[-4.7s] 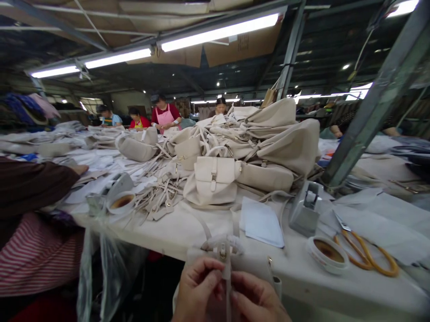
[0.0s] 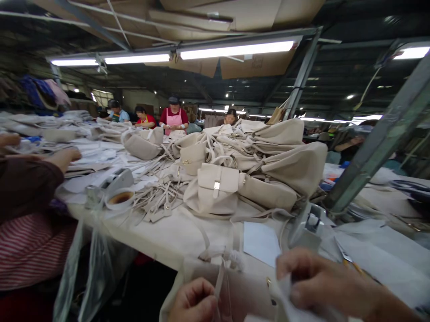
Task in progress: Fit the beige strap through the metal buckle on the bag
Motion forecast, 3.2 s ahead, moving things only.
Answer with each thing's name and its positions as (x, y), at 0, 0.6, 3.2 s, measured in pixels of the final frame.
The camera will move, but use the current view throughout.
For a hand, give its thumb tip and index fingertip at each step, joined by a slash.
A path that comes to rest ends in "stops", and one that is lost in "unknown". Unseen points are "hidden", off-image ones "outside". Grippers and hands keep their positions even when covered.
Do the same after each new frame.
beige handbag with wrapped handle: hidden (226, 320) (222, 305)
white tissue wrapping sheet: (289, 302) (214, 314) (214, 305)
right hand: (289, 294)/(287, 292) (213, 296)/(204, 307) (213, 286)/(212, 265)

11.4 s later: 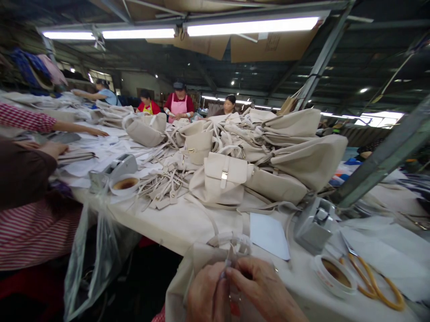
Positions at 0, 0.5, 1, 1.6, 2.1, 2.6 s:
beige handbag with wrapped handle: (218, 286) (218, 285) (220, 286) (219, 288) (223, 287) (228, 283)
beige strap with gold-ring tag: (225, 270) (224, 274) (226, 274) (227, 276) (228, 279) (230, 277)
white tissue wrapping sheet: (221, 291) (221, 295) (223, 296) (223, 297) (223, 300) (228, 298)
left hand: (224, 280)/(227, 269) (221, 278)/(215, 288) (225, 287)/(209, 287) (228, 290)/(213, 282) (228, 295)/(219, 292) (225, 304)/(217, 295)
right hand: (229, 269)/(239, 292) (222, 276)/(222, 292) (227, 269)/(223, 257) (232, 273)/(223, 253) (227, 294)/(221, 273) (231, 280)/(222, 267)

